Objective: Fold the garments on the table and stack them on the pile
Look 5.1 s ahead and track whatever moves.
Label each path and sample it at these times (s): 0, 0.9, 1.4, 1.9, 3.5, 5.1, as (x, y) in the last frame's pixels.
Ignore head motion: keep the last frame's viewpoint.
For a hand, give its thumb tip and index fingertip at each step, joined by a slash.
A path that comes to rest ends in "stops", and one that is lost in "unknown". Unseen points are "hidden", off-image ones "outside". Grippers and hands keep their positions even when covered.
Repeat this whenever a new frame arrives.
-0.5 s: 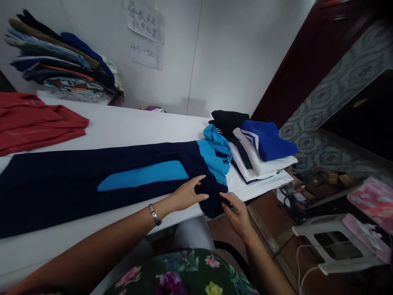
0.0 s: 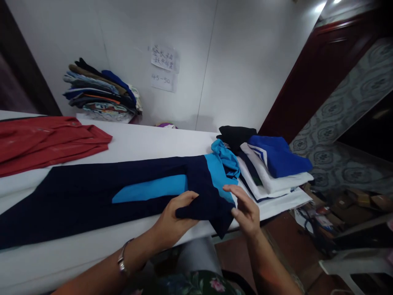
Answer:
navy and turquoise hooded jacket: (135, 188) (135, 198) (133, 188) (136, 191) (140, 191) (150, 183)
right hand: (231, 204)/(228, 189) (216, 164)/(216, 164) (207, 155)/(210, 157) (210, 155)/(209, 155) (200, 160)/(202, 155) (229, 140)/(221, 138)

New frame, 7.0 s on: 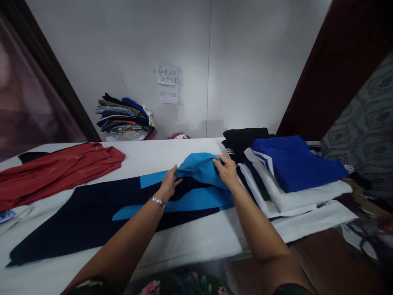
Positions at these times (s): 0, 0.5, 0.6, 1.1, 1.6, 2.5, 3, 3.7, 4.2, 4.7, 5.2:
navy and turquoise hooded jacket: (138, 205) (137, 205) (137, 205) (137, 206) (135, 204) (138, 206) (139, 206) (137, 207) (134, 207) (130, 208) (128, 208)
left hand: (176, 165)/(180, 166) (184, 164)/(197, 172) (180, 161)/(196, 166) (179, 168)/(178, 169) (175, 171)/(174, 162) (185, 185)/(183, 178) (185, 185)/(183, 179) (184, 185)/(181, 178) (183, 185)/(181, 178) (190, 196)/(191, 188) (182, 183)/(182, 189)
right hand: (214, 160)/(211, 161) (201, 176)/(196, 176) (194, 187)/(189, 185) (185, 210)/(181, 197) (191, 197)/(191, 187) (201, 178)/(205, 170) (204, 169)/(210, 163) (204, 170)/(208, 164) (199, 180)/(201, 174) (212, 181)/(211, 178) (199, 193)/(199, 180)

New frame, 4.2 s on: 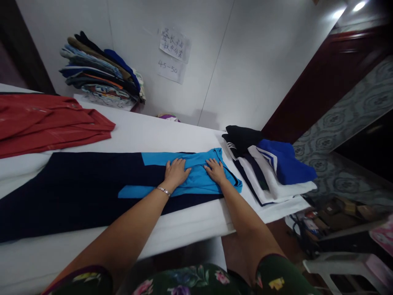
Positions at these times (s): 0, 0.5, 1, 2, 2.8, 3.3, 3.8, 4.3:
left hand: (190, 168)/(186, 161) (202, 179)/(201, 172) (194, 166)/(192, 172) (195, 178)/(196, 170) (179, 155)/(180, 154) (187, 161)/(186, 155) (188, 169)/(184, 161) (188, 169)/(184, 161)
right hand: (205, 166)/(205, 161) (223, 168)/(220, 165) (211, 177)/(210, 166) (202, 171)/(199, 167) (195, 164)/(196, 153) (186, 175)/(184, 165) (203, 156)/(204, 148) (204, 159)/(207, 154)

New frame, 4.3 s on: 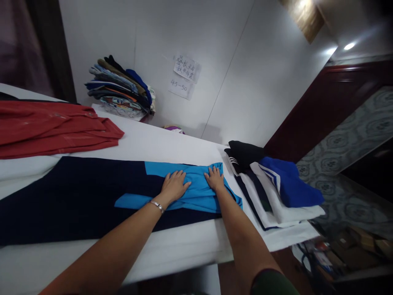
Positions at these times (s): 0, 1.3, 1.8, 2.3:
navy and turquoise hooded jacket: (132, 194) (157, 196) (160, 196) (161, 199)
left hand: (189, 182)/(185, 173) (188, 183)/(187, 176) (134, 173)/(129, 164) (76, 174)/(51, 176)
right hand: (205, 173)/(209, 167) (189, 181)/(190, 172) (186, 185)/(188, 175) (177, 191)/(177, 179)

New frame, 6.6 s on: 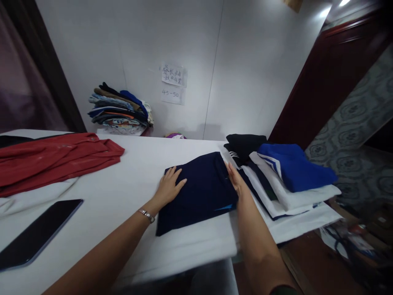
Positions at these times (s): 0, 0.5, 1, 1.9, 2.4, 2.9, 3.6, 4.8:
left hand: (185, 179)/(181, 169) (184, 172)/(181, 164) (189, 182)/(185, 174) (189, 183)/(186, 175) (192, 160)/(193, 163) (205, 157)/(203, 161) (215, 157)/(212, 161) (209, 150)/(209, 152)
right hand: (228, 162)/(218, 163) (224, 165)/(222, 156) (233, 172)/(234, 166) (241, 184)/(245, 179) (242, 199)/(238, 189) (228, 201)/(217, 199) (230, 200)/(225, 198) (215, 174)/(221, 168)

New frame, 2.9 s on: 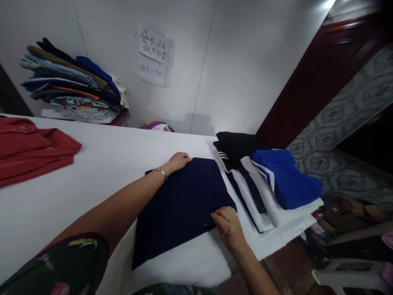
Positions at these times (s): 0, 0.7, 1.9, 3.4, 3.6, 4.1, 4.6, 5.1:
left hand: (191, 160)/(190, 164) (204, 160)/(200, 164) (197, 152)/(196, 154) (171, 195)/(166, 182) (173, 196)/(169, 182) (170, 193)/(166, 183) (188, 201)/(184, 185) (189, 200)/(185, 186)
right hand: (216, 218)/(204, 215) (218, 214)/(212, 211) (202, 180)/(209, 172) (203, 175)/(203, 169) (212, 191)/(213, 179) (210, 189)/(212, 178) (183, 184)/(187, 173) (201, 174)/(204, 167)

